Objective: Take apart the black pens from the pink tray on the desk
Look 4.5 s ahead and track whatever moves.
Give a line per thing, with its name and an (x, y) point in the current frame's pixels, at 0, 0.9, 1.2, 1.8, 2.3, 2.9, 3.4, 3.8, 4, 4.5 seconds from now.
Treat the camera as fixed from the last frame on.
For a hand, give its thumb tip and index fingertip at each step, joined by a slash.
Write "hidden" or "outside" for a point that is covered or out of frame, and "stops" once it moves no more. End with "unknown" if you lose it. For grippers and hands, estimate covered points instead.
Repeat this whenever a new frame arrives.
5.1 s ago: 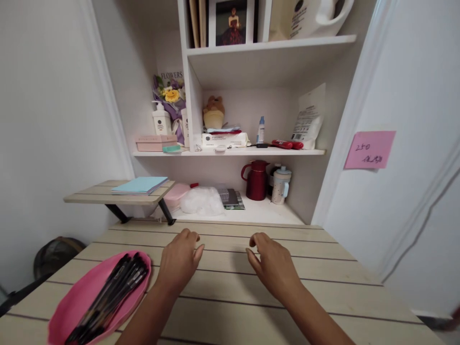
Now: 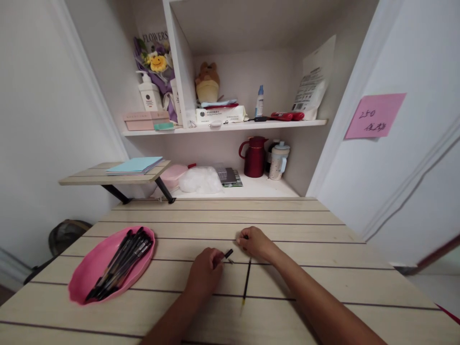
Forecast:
black pen with clear barrel: (218, 262) (227, 246) (232, 247) (227, 257) (231, 249) (231, 244) (229, 242) (234, 236) (234, 248) (230, 270)
black ink refill with yellow end: (247, 280) (258, 290) stops
black rubber pen grip: (229, 253) (235, 261) (239, 263) stops
small black pen end plug: hidden hidden hidden hidden hidden hidden hidden (217, 250) (218, 253) (221, 263)
left hand: (218, 267)/(223, 263) (223, 251)/(227, 253) (228, 258)/(234, 260) (231, 263)/(232, 261) (221, 250)/(221, 262) (222, 255)/(220, 256) (221, 246)/(223, 253) (216, 244)/(218, 256) (215, 253)/(215, 256) (221, 256)/(222, 266)
right hand: (237, 248)/(240, 250) (241, 267)/(233, 263) (250, 255)/(242, 256) (235, 249)/(237, 251) (240, 231)/(243, 237) (240, 229)/(242, 234) (238, 230)/(239, 230) (244, 226)/(243, 226) (239, 235)/(240, 235) (234, 247)/(242, 255)

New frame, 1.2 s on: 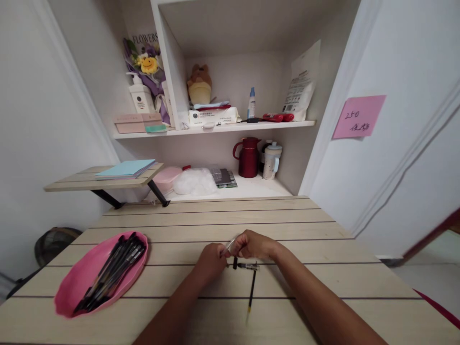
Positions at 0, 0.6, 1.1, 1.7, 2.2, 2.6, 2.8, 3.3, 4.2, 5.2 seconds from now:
black pen with clear barrel: (226, 249) (221, 260) (224, 251) (224, 246) (222, 245) (227, 238) (227, 250) (224, 273) stops
small black pen end plug: hidden hidden hidden hidden hidden (211, 253) (212, 256) (216, 266) stops
left hand: (223, 260)/(229, 262) (225, 265)/(227, 263) (216, 252)/(216, 265) (216, 258)/(215, 258) (215, 248)/(218, 255) (210, 247)/(213, 259) (209, 255)/(210, 259) (216, 259)/(217, 268) (173, 238)/(175, 237) (165, 239)/(168, 234)
right hand: (244, 256)/(236, 258) (230, 251)/(232, 252) (234, 232)/(237, 238) (234, 230)/(236, 235) (232, 231)/(233, 231) (238, 228)/(238, 227) (234, 236)/(234, 237) (228, 249)/(236, 256) (237, 241)/(235, 246) (218, 241)/(216, 247)

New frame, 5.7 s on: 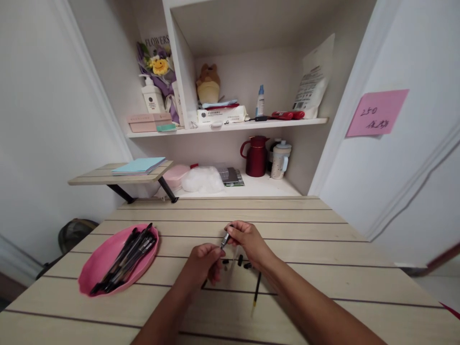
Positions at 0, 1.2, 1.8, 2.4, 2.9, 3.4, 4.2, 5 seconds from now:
black pen with clear barrel: (218, 254) (217, 260) (216, 261) (219, 263) (219, 263) (219, 263) (215, 273) (228, 269)
black ink refill with yellow end: hidden hidden hidden hidden hidden hidden (249, 220) (237, 270)
clear pen cap with black clip: hidden (243, 218) (244, 254) stops
left hand: (221, 250)/(222, 257) (219, 252)/(226, 251) (220, 253)/(222, 251) (225, 252)/(226, 254) (224, 250)/(226, 256) (223, 250)/(226, 255) (222, 258)/(229, 260) (235, 268)/(240, 263)
right hand: (228, 228)/(227, 231) (241, 221)/(239, 221) (248, 240)/(254, 248) (227, 233)/(230, 237) (228, 234)/(228, 238) (229, 236)/(226, 238) (260, 205)/(259, 206) (235, 242)/(239, 248)

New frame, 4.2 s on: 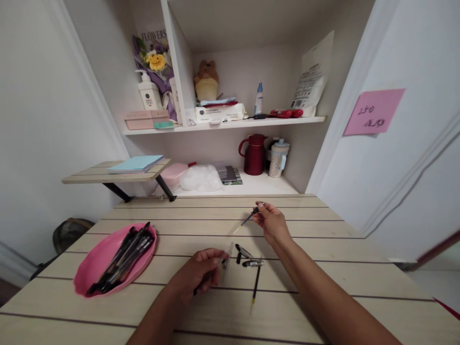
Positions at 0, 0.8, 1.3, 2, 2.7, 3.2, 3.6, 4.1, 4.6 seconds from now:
black pen with clear barrel: (213, 271) (227, 267) (226, 280) (215, 258) (222, 244) (223, 243) (224, 240) (233, 238) (232, 256)
black ink refill with yellow end: (247, 218) (236, 268) (234, 258) (231, 272) stops
small black pen end plug: hidden hidden hidden hidden hidden hidden hidden (212, 255) (221, 274)
left hand: (221, 257)/(228, 258) (234, 266)/(238, 261) (236, 272)/(238, 272) (220, 250)/(218, 245) (223, 259)/(218, 252) (215, 253)/(214, 267) (219, 256)/(214, 249) (212, 254)/(212, 266) (184, 251)/(187, 243)
right hand: (259, 203)/(257, 204) (233, 240)/(238, 247) (236, 242)/(240, 247) (234, 231)/(234, 239) (230, 225)/(232, 232) (232, 223)/(235, 229) (234, 221)/(236, 226) (241, 221)/(241, 224) (237, 238)/(241, 245)

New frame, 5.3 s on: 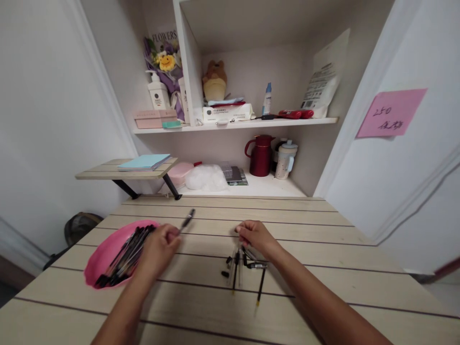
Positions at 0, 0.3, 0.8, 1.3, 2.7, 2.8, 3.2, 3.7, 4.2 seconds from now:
black pen with clear barrel: (180, 230) (224, 250) (223, 255) (220, 264) (222, 257) stops
left hand: (179, 239)/(177, 238) (224, 257)/(222, 260) (227, 254)/(225, 260) (225, 263)/(228, 258) (225, 253)/(229, 257) (224, 252)/(229, 256) (225, 255)/(229, 259) stops
right hand: (236, 229)/(237, 236) (231, 228)/(230, 232) (233, 226)/(235, 232) (239, 256)/(241, 249) (232, 230)/(231, 232) (232, 228)/(232, 234) (232, 233)/(233, 236) stops

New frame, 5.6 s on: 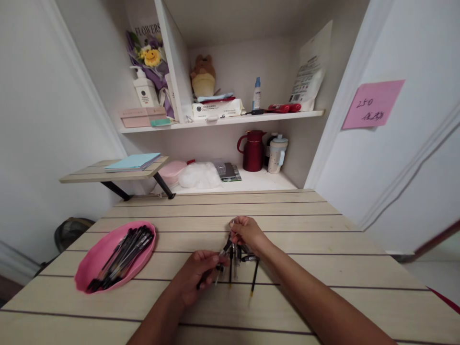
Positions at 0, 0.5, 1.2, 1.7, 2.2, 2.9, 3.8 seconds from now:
black pen with clear barrel: (213, 267) (213, 267) (207, 257) (209, 256) (210, 255) (218, 235) (215, 237)
black ink refill: (225, 252) (226, 264) (222, 266) stops
left hand: (220, 256)/(228, 263) (222, 257)/(228, 264) (214, 252)/(218, 252) (211, 251)/(217, 258) (214, 252)/(217, 253) (207, 246)/(208, 252) (209, 248)/(203, 247)
right hand: (231, 224)/(232, 227) (235, 239)/(234, 238) (233, 249)/(226, 242) (221, 233)/(223, 231) (222, 242)/(223, 242) (229, 221)/(233, 226) (226, 226)/(227, 225)

